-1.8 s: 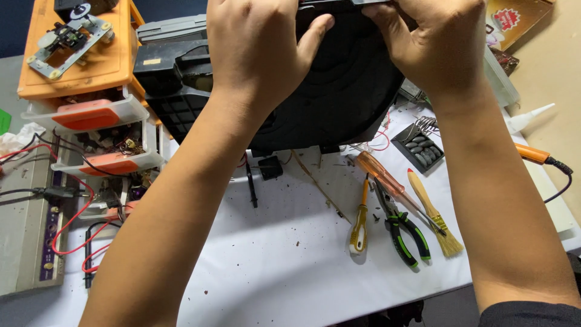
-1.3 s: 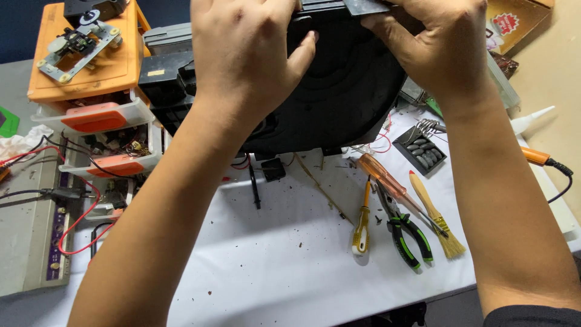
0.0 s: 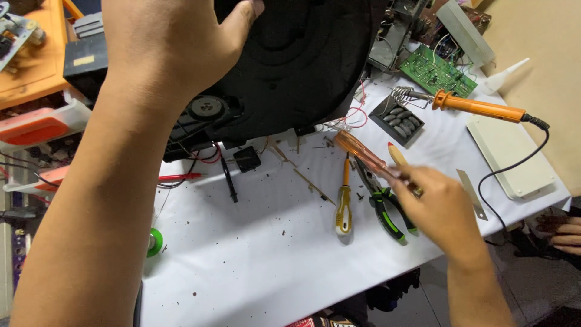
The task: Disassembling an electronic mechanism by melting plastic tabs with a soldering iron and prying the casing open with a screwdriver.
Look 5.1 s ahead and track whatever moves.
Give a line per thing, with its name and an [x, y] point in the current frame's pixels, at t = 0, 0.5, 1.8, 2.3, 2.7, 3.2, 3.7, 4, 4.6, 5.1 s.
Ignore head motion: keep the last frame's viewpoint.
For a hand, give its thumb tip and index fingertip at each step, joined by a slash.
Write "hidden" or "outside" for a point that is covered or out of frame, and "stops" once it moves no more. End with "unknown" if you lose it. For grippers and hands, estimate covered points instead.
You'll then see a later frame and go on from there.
black CD changer housing: [253, 55] [259, 52] [231, 36] [232, 39] [233, 45] [237, 54] [241, 55] [240, 54] [244, 59] [245, 64]
translucent orange-handled screwdriver: [377, 165] [357, 149] [333, 109] [309, 117] [293, 128] [308, 143] [312, 150] [310, 150] [316, 162] [318, 167]
black three-disc carousel tray: [282, 57] [282, 57] [257, 45] [256, 51] [256, 59] [258, 67] [263, 65] [263, 66] [265, 74] [265, 80]
right hand: [391, 184]/[391, 170] [363, 154]/[366, 150] [353, 136]/[365, 123] [329, 139]/[334, 131] [313, 162]/[316, 151] [323, 182]/[332, 145] [324, 177]/[318, 147] [322, 177]/[314, 149] [338, 179]/[313, 163] [331, 176]/[310, 165]

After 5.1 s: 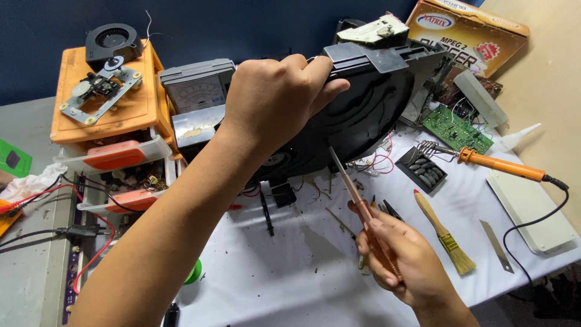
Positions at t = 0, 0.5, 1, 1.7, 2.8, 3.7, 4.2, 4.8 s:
black CD changer housing: [313, 123] [314, 126] [309, 127] [304, 120] [302, 115] [299, 110] stops
translucent orange-handled screwdriver: [364, 212] [368, 211] [367, 211] [371, 204] [367, 197] [363, 190] stops
black three-disc carousel tray: [329, 136] [329, 139] [327, 140] [328, 133] [324, 127] [322, 121] stops
left hand: [345, 81]/[306, 85] [345, 84]/[306, 91] [323, 101]/[320, 48] [297, 99]/[335, 43] [293, 91]/[329, 35] [289, 89]/[323, 29] [289, 88]/[319, 29] [285, 91]/[318, 32]
right hand: [373, 221]/[350, 208] [376, 223]/[357, 211] [383, 222]/[361, 212] [382, 211]/[359, 203] [369, 211]/[369, 185] [368, 198]/[351, 183] [366, 201]/[353, 181] [363, 197]/[346, 194]

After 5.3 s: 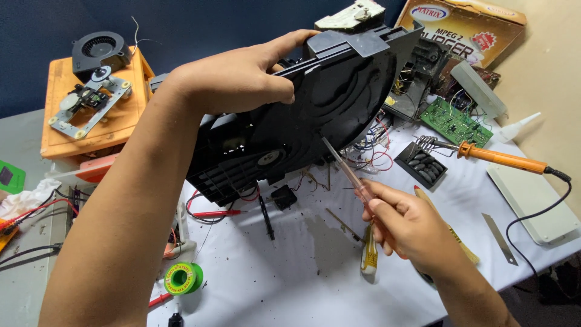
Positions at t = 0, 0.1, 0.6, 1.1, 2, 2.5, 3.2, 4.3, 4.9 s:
translucent orange-handled screwdriver: [367, 195] [368, 195] [368, 202] [363, 198] [366, 199] [359, 187] [368, 189] [363, 183] [368, 189]
left hand: [285, 96]/[318, 36] [285, 97]/[320, 36] [286, 101]/[324, 43] [283, 101]/[321, 42] [280, 102]/[314, 43] [276, 103]/[309, 39] [279, 101]/[315, 43] [282, 104]/[320, 45] [279, 106]/[316, 46]
right hand: [374, 202]/[357, 185] [369, 207]/[366, 180] [375, 213]/[355, 191] [364, 212]/[359, 180] [369, 212]/[357, 190] [367, 209]/[361, 174] [373, 209]/[372, 172] [375, 217]/[362, 179] [377, 216]/[371, 175]

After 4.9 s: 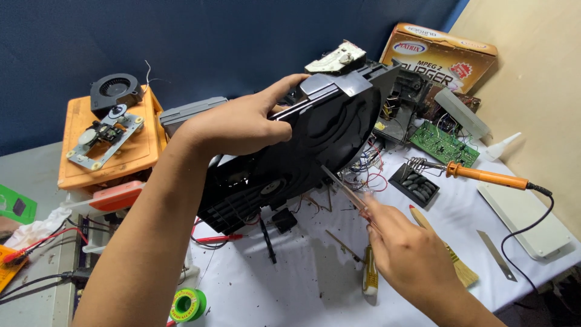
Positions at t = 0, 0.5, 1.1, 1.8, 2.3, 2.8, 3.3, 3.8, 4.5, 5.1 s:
translucent orange-handled screwdriver: [364, 207] [370, 222] [369, 223] [368, 220] [371, 224] [369, 225] [374, 228] [371, 227] [372, 231] [369, 231]
right hand: [375, 232]/[366, 194] [378, 221]/[360, 217] [379, 236]/[361, 204] [373, 236]/[363, 206] [380, 246]/[367, 210] [377, 239]/[357, 224] [383, 245]/[373, 225] [377, 241]/[366, 224] [388, 238]/[362, 235] [370, 249]/[368, 224]

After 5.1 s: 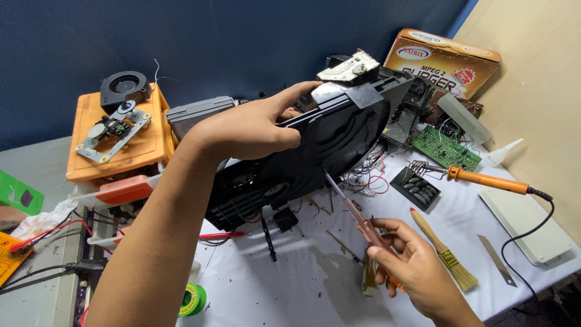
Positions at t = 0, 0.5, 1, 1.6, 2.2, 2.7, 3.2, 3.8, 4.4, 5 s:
black CD changer housing: [300, 152] [302, 150] [307, 150] [307, 148] [305, 146] [302, 146] [301, 144] [300, 139] [294, 132] [295, 135]
translucent orange-handled screwdriver: [369, 232] [368, 233] [363, 230] [322, 261] [322, 255] stops
black three-disc carousel tray: [323, 166] [326, 166] [329, 166] [330, 161] [328, 159] [326, 158] [324, 156] [325, 143] [316, 132] [318, 136]
left hand: [288, 140]/[322, 87] [290, 140]/[322, 85] [294, 139]/[323, 86] [291, 138]/[322, 87] [290, 135]/[321, 84] [290, 132]/[320, 83] [290, 132]/[318, 80] [301, 112]/[306, 72] [293, 89]/[294, 70] [292, 92]/[299, 71]
right hand: [370, 250]/[368, 225] [378, 246]/[365, 237] [376, 243]/[359, 227] [345, 259]/[329, 249] [341, 260]/[329, 236] [329, 179]/[325, 173] [327, 203]/[321, 189] [333, 151]/[345, 141] [340, 106]/[360, 88] [344, 105]/[356, 96]

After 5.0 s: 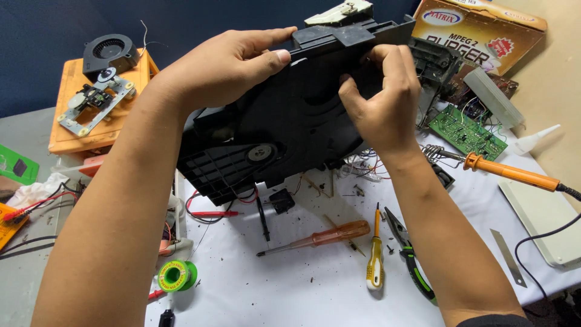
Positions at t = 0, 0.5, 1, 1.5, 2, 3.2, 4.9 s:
black three-disc carousel tray: [316, 111] [311, 112] [313, 109] [314, 110] [316, 112] [365, 226] [369, 227]
left hand: [284, 56]/[296, 32] [277, 62]/[289, 35] [277, 58]/[289, 32] [277, 60]/[291, 35] [279, 67]/[295, 40] [278, 60]/[288, 31] [278, 48]/[287, 26]
right hand: [348, 75]/[363, 64] [396, 65]/[391, 54] [285, 149]/[324, 97] [279, 136]/[327, 98] [283, 134]/[329, 103] [400, 233]/[387, 236] [417, 257]/[391, 241]

